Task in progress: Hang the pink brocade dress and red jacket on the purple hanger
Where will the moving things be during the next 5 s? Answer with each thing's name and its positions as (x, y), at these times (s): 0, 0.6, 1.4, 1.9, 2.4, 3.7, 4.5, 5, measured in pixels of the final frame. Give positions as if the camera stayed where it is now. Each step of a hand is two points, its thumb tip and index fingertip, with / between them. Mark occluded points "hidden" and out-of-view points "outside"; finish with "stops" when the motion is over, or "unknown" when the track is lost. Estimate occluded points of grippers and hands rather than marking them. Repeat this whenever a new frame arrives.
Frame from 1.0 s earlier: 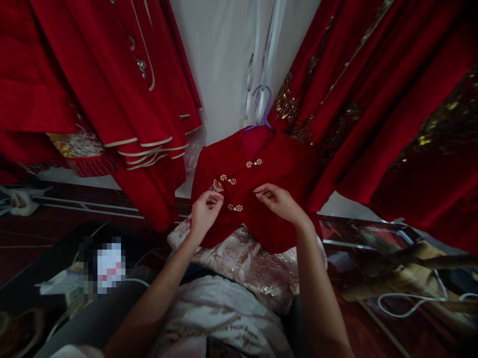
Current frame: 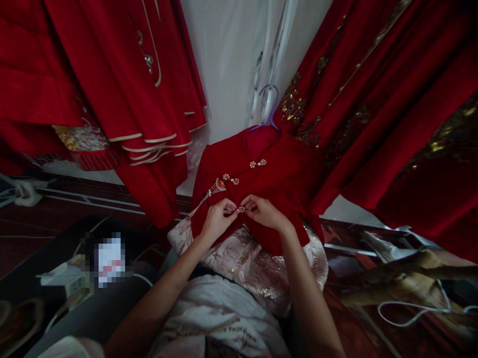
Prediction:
red jacket with flower clasps: (258, 187) (256, 187) (261, 189) (262, 187) (258, 190) (222, 179) stops
pink brocade dress: (255, 264) (255, 264) (255, 264) (255, 264) (255, 264) (262, 235) (257, 239) (262, 243)
left hand: (238, 212)/(237, 210) (233, 182)/(233, 179) (261, 166)/(261, 162) (261, 164)/(264, 167) (240, 171)/(239, 173) (220, 146)/(218, 150) (196, 170)/(197, 171) (264, 180)/(262, 182)
right hand: (247, 212)/(242, 207) (249, 215)/(248, 207) (262, 224)/(261, 215) (264, 212)/(265, 205) (250, 152)/(269, 151) (312, 156)/(311, 155) (323, 183)/(322, 186) (329, 180)/(325, 182)

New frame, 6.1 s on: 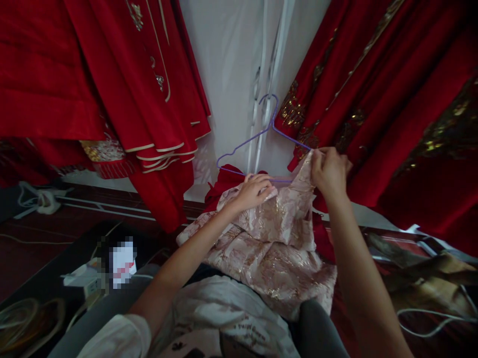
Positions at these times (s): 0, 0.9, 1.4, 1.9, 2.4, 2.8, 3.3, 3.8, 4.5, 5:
red jacket with flower clasps: (226, 184) (226, 184) (226, 184) (210, 194) (201, 180) (211, 181) (225, 182) (230, 181) (258, 164) (258, 179)
pink brocade dress: (265, 244) (259, 237) (259, 235) (258, 236) (259, 234) (259, 238) (262, 237) (250, 252) stops
left hand: (273, 188)/(272, 192) (197, 163)/(200, 165) (219, 147)/(221, 149) (218, 184)/(214, 181) (212, 139)/(213, 146) unknown
right hand: (317, 153)/(317, 153) (315, 151)/(322, 160) (311, 153)/(319, 162) (304, 154)/(310, 165) (301, 154)/(307, 164) (308, 151)/(316, 162) (297, 150)/(302, 163) unknown

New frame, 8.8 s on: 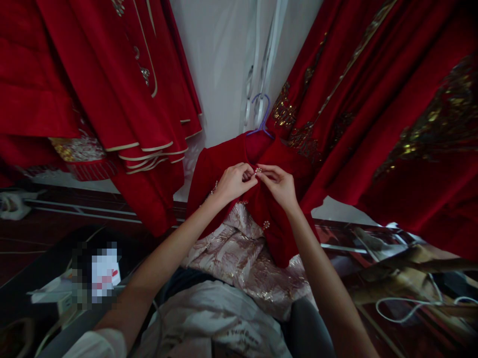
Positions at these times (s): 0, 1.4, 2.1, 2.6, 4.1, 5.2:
left hand: (254, 179)/(253, 178) (255, 178)/(253, 177) (254, 178)/(254, 179) (249, 183)/(253, 177) (248, 234)/(250, 219) (223, 189)/(217, 183)
right hand: (259, 175)/(258, 166) (259, 175)/(258, 166) (259, 176)/(257, 166) (253, 186)/(260, 178) (259, 189)/(261, 191) (248, 208)/(252, 204)

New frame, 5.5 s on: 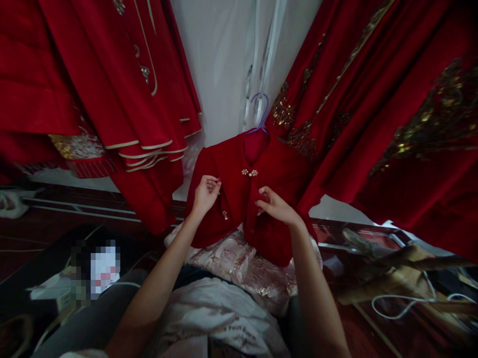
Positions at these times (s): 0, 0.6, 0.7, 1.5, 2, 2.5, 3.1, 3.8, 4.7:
left hand: (220, 183)/(215, 181) (225, 189)/(222, 182) (222, 189)/(220, 181) (220, 189)/(220, 183) (223, 188)/(222, 182) (222, 185)/(221, 180) (222, 186)/(221, 183) (226, 220)/(226, 214) (223, 218)/(225, 216)
right hand: (255, 202)/(259, 196) (244, 195)/(248, 192) (236, 198)/(244, 192) (229, 193)/(236, 192) (235, 191)/(240, 188) (227, 181)/(231, 180) (227, 181)/(229, 182) (242, 213)/(245, 208) (233, 216)/(234, 213)

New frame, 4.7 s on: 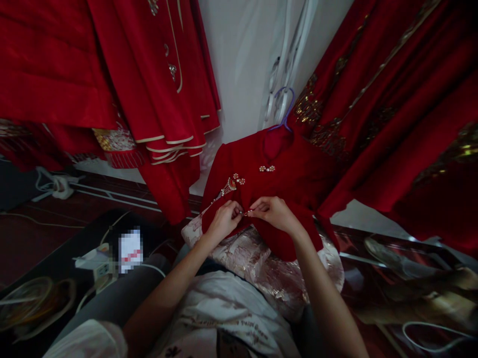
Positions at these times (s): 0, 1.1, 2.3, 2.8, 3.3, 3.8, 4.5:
left hand: (239, 215)/(242, 213) (244, 212)/(244, 210) (243, 211)/(244, 209) (231, 207)/(233, 204) (246, 214)/(244, 212) (246, 212)/(246, 214) (242, 183)/(245, 180)
right hand: (250, 214)/(251, 211) (254, 205)/(254, 203) (249, 207)/(248, 206) (266, 218)/(261, 205) (256, 215)/(252, 208) (250, 213)/(251, 209) (256, 213)/(258, 210)

